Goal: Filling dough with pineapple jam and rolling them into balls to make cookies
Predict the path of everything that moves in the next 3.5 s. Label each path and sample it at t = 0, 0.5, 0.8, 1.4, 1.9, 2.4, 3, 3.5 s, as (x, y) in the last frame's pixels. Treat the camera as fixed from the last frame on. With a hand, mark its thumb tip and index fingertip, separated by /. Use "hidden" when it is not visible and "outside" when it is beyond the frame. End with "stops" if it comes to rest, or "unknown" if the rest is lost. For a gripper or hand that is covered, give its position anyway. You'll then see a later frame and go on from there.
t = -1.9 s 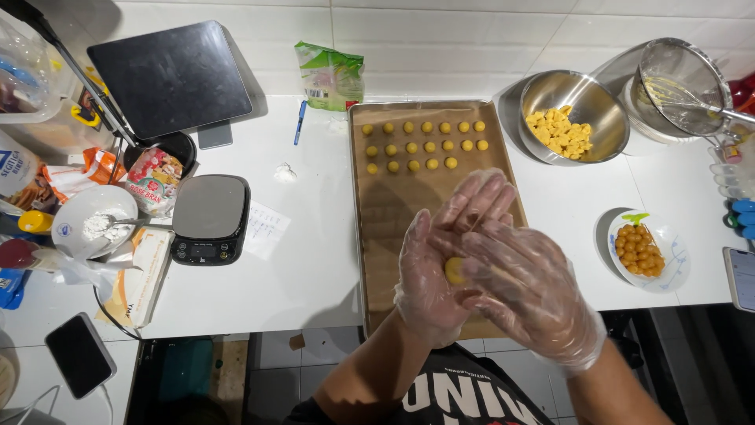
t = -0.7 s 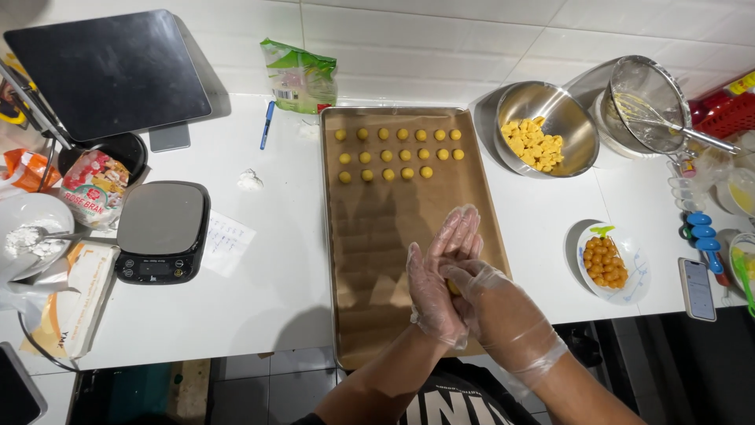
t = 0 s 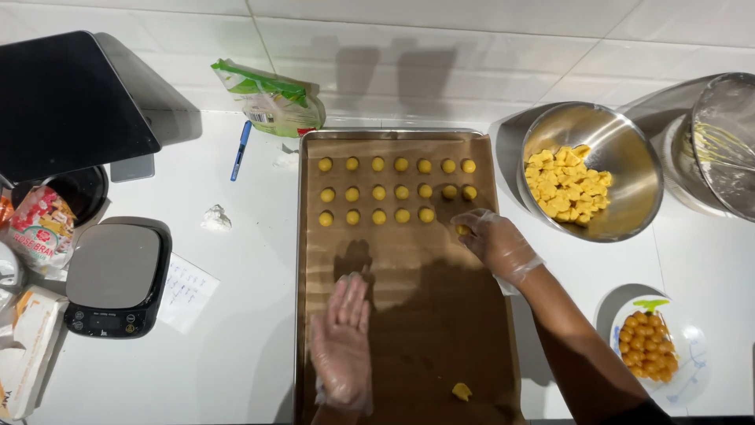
yellow dough ball: (464, 230) (448, 214) stops
left hand: (312, 314)/(345, 279) (286, 352)/(316, 317) (285, 352)/(316, 318) (278, 364)/(308, 330) (275, 369)/(305, 335) (276, 369)/(305, 337) (270, 374)/(300, 340) (267, 376)/(297, 343)
right hand: (459, 238)/(453, 223) (449, 219)/(441, 205) (447, 219)/(435, 207) (455, 229)/(463, 204) (440, 221)/(449, 200) (443, 220)/(444, 202) (446, 218)/(453, 204) (448, 225)/(467, 203)

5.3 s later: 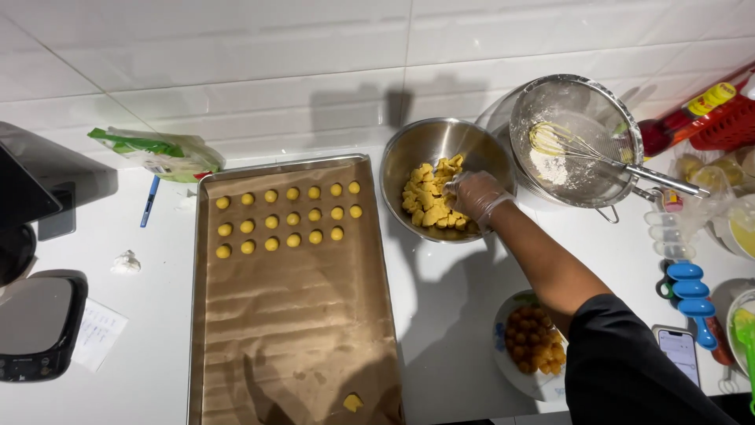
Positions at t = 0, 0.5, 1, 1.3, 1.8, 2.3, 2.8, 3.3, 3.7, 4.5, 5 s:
larger yellow dough piece: hidden hidden (435, 238) (381, 400) outside outside outside outside outside outside outside
right hand: (445, 205)/(453, 193) (443, 204)/(450, 192) (437, 248)/(433, 235) (393, 413)/(388, 395) outside outside outside outside outside outside outside

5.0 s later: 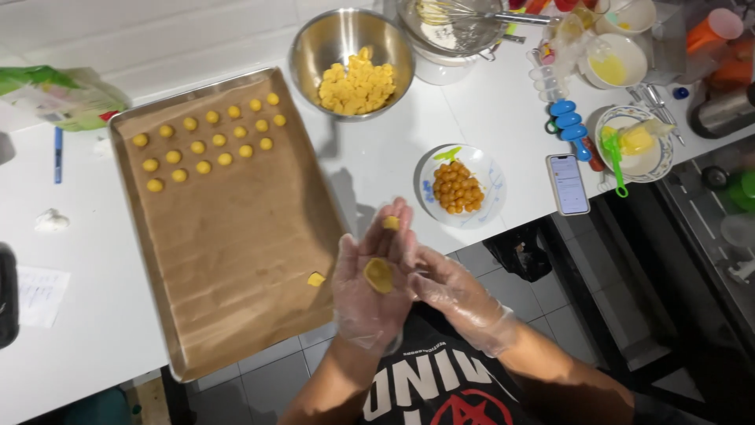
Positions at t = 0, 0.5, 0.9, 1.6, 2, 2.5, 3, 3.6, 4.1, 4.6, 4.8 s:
larger yellow dough piece: (379, 275) (342, 289) (323, 311) (325, 294) (324, 296) (322, 298) (323, 298) (388, 244) (444, 223) (442, 228) (439, 230)
small yellow dough piece: (390, 222) (328, 240) (303, 263) (307, 246) (304, 248) (303, 251) (305, 251) (384, 196) (456, 167) (452, 172) (449, 173)
pineapple jam ball: hidden hidden hidden hidden hidden hidden hidden (474, 177) (447, 220) (443, 226) (440, 228)
thin wooden pick: hidden (464, 149) (468, 158) (476, 174) (472, 178) (467, 181) (467, 182) (487, 175) (464, 213) (468, 181) (469, 172)
left hand: (342, 236)/(387, 210) (300, 268)/(322, 230) (278, 300)/(295, 251) (283, 277)/(298, 238) (281, 280)/(297, 239) (279, 282)/(294, 241) (282, 283)/(296, 245) (348, 221)/(379, 186) (405, 187)/(452, 154) (401, 191)/(448, 157) (399, 194)/(443, 159)
right hand: (418, 275)/(395, 246) (472, 176)/(476, 175) (464, 176)/(468, 179) (497, 181)/(486, 181) (487, 179)/(483, 183) (484, 186)/(472, 186) (481, 182)/(469, 183) (493, 180)/(487, 175) (502, 199)/(472, 203) (488, 220)/(454, 215) (492, 224)/(449, 218)

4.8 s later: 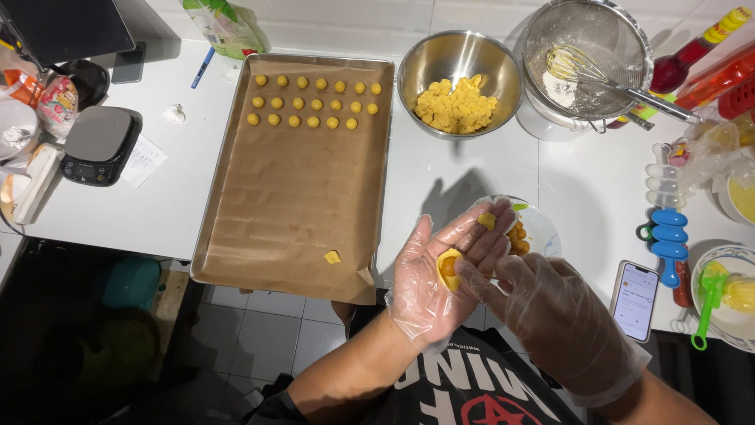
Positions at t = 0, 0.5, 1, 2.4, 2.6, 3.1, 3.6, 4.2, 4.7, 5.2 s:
larger yellow dough piece: (449, 269) (442, 272) (441, 287) (419, 276) (416, 278) (431, 281) (423, 266) (424, 244) (423, 251) (421, 254)
small yellow dough piece: (486, 220) (478, 224) hidden (421, 273) hidden hidden hidden hidden hidden hidden
pineapple jam ball: (449, 267) (442, 270) (441, 285) hidden hidden hidden hidden hidden hidden hidden
thin wooden pick: (520, 234) (536, 220) hidden hidden (528, 241) stops
left hand: (429, 216)/(487, 204) (422, 222)/(479, 209) (416, 236)/(469, 224) (391, 229)/(451, 208) (394, 226)/(447, 206) (398, 232)/(431, 197) (372, 225)/(394, 219) (435, 251)/(418, 237) (423, 248)/(413, 233) (421, 247)/(415, 235)
right hand: (504, 290)/(461, 261) (556, 236)/(545, 229) (480, 247)/(470, 223) (449, 324)/(426, 260) (445, 351)/(420, 274) (436, 286)/(425, 257) (423, 275)/(417, 248) (423, 252)/(422, 232) (426, 248)/(417, 230) (420, 252)/(419, 239)

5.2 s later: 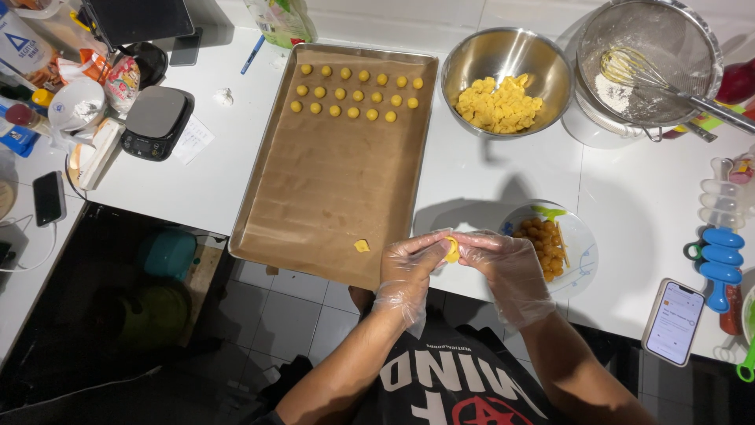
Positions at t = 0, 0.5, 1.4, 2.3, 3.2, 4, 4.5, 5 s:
larger yellow dough piece: (452, 249) (451, 246) (464, 249) (481, 239) (482, 260) (464, 246) (405, 226) (287, 213)
left hand: (453, 242)/(447, 230) (446, 242)/(446, 225) (465, 238)/(463, 233) (477, 250)/(464, 224) (486, 262)/(480, 250) (455, 255)/(456, 233) (389, 217)/(413, 219) (280, 219)/(262, 199)
right hand: (451, 247)/(451, 234) (463, 252)/(456, 233) (464, 255)/(469, 231) (479, 255)/(490, 225) (479, 261)/(481, 253) (477, 257)/(482, 226) (407, 234)/(408, 213) (292, 227)/(294, 197)

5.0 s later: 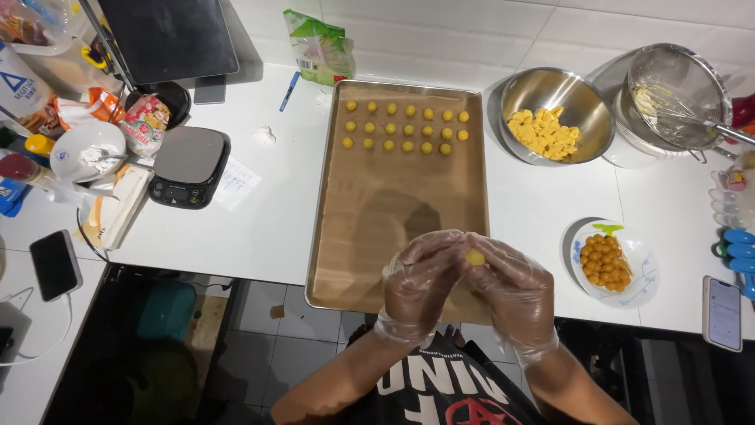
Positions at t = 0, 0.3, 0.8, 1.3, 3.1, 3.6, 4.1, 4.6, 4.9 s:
larger yellow dough piece: (474, 257) (401, 270) hidden hidden hidden hidden hidden hidden hidden
left hand: (471, 265)/(465, 246) (376, 225)/(426, 214) (360, 268)/(400, 226) (385, 332)/(364, 228) (513, 291)/(531, 235) (449, 284)/(525, 237) (252, 229)/(357, 215) (156, 216)/(263, 211) (158, 215)/(246, 214)
right hand: (464, 271)/(473, 240) (416, 282)/(421, 251) (359, 335)/(355, 245) (435, 331)/(461, 241) (599, 351)/(538, 259) (514, 354)/(483, 275) (305, 379)/(257, 257) (219, 298)/(209, 215) (180, 354)/(186, 233)

